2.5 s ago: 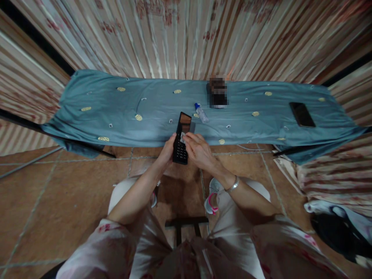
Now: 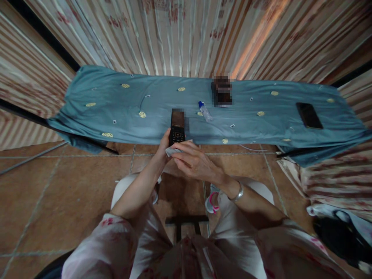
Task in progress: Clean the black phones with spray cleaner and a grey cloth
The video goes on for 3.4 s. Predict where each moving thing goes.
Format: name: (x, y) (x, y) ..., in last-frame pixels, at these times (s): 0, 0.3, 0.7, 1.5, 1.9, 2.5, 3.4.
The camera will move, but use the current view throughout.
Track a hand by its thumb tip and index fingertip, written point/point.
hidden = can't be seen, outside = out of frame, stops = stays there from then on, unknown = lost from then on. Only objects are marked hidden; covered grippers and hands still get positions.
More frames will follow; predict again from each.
black flip phone: (177, 131) (176, 131) (175, 131) (176, 131) (179, 133) (180, 134) (185, 138)
grey cloth: (173, 151) (175, 148) (176, 149) (180, 149) (184, 143) (187, 140) (191, 135)
left hand: (170, 126)/(181, 133) (170, 129)/(182, 134) (168, 128)/(180, 130) (170, 130)/(180, 132) (173, 131)/(180, 133) (175, 131)/(182, 132) (178, 133)/(186, 135)
right hand: (176, 159)/(167, 157) (178, 159)/(171, 160) (181, 156)/(176, 160) (186, 153)/(181, 159) (188, 147)/(185, 152) (190, 144)/(186, 149) (194, 139)/(186, 132)

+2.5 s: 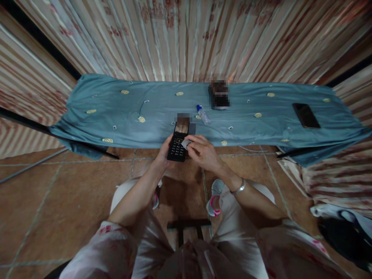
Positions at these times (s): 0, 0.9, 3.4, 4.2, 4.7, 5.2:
grey cloth: (185, 143) (190, 138) (171, 155) (177, 151) (185, 140) (196, 127)
left hand: (174, 135)/(180, 136) (177, 137)/(185, 139) (168, 132)/(177, 138) (169, 134)/(180, 132) (173, 136)/(180, 137) (177, 138)/(189, 138)
right hand: (188, 147)/(185, 152) (193, 142)/(184, 136) (175, 161)/(166, 160) (182, 153)/(173, 153) (187, 142)/(181, 141) (198, 127)/(193, 127)

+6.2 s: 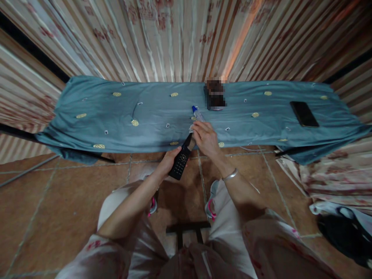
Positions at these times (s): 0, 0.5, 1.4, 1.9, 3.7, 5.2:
black flip phone: (184, 153) (179, 152) (177, 144) (177, 142) (166, 136) (186, 146)
grey cloth: (192, 129) (179, 142) (175, 146) (176, 146) (169, 150) (209, 138)
left hand: (182, 146)/(187, 153) (173, 141)/(185, 145) (168, 136)/(180, 142) (169, 136)/(180, 142) (158, 132)/(171, 136) (179, 142)/(191, 146)
right hand: (194, 130)/(189, 128) (181, 142)/(175, 141) (179, 148)/(172, 146) (179, 148)/(172, 146) (167, 168)/(160, 167) (203, 121)/(205, 125)

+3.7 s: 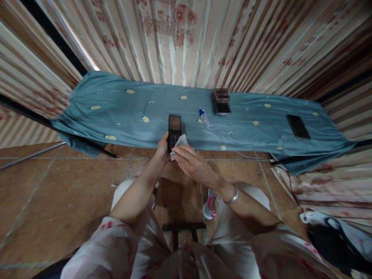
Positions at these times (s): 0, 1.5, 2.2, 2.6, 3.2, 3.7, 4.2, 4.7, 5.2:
black flip phone: (174, 133) (193, 144) (189, 142) (181, 145) (178, 145) (188, 149) (191, 153) (192, 152) (187, 150)
grey cloth: (180, 145) (214, 138) (211, 134) (191, 153) (194, 154) (209, 143) (192, 140) (190, 137) (189, 145)
left hand: (168, 129)/(179, 134) (187, 140)/(198, 144) (182, 137)/(192, 138) (172, 134)/(186, 133) (173, 133)/(181, 131) (192, 145)/(187, 133) (199, 155)/(193, 137) (200, 157)/(186, 130) (193, 155)/(180, 127)
right hand: (177, 161)/(170, 159) (211, 123)/(212, 127) (208, 127)/(206, 127) (192, 148)/(183, 143) (192, 149)/(187, 147) (207, 135)/(207, 130) (195, 145)/(185, 136) (196, 140)/(187, 139) (195, 151)/(183, 141)

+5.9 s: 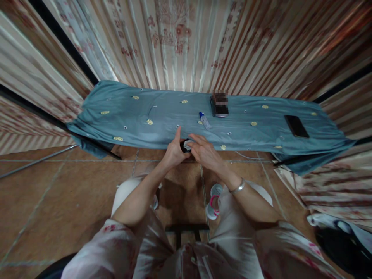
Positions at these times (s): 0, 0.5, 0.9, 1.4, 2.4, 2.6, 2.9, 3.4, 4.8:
black flip phone: (185, 146) (183, 145) (189, 146) (188, 139) (185, 127) (188, 131) (187, 130) (187, 134) (187, 131)
grey cloth: (188, 145) (186, 144) (191, 146) (193, 140) (188, 140) (190, 141) (191, 139) (193, 145) (205, 145)
left hand: (189, 154)/(180, 127) (187, 151)/(178, 124) (192, 153)/(185, 126) (193, 148)/(183, 122) (175, 122)/(175, 128) (182, 126)/(176, 126) (182, 126)/(174, 124) (180, 130)/(171, 124) (180, 126)/(175, 127)
right hand: (193, 148)/(185, 146) (190, 150)/(180, 150) (195, 146)/(185, 144) (199, 142)/(189, 143) (191, 140)/(191, 138) (188, 140)/(183, 134) (191, 139)/(185, 129) (196, 135)/(195, 135) (203, 131)/(200, 135)

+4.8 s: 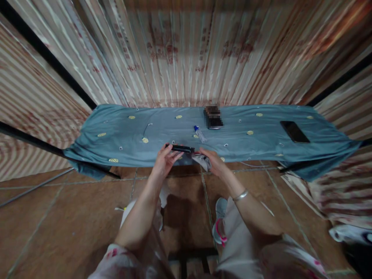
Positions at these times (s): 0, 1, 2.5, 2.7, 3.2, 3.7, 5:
black flip phone: (181, 149) (190, 149) (216, 121) stops
grey cloth: (202, 161) (201, 164) hidden hidden (207, 135) (187, 141) (187, 142)
left hand: (174, 145)/(170, 145) (188, 147)/(181, 140) (188, 146)/(182, 141) (188, 146)/(183, 142) (192, 148)/(187, 143) (189, 145)/(181, 140) (183, 148)/(174, 141)
right hand: (198, 147)/(196, 151) (192, 157)/(191, 155) (211, 125)/(221, 124) (211, 125)/(223, 123) (210, 128)/(216, 126) (187, 135)/(187, 134) (283, 132)/(311, 136)

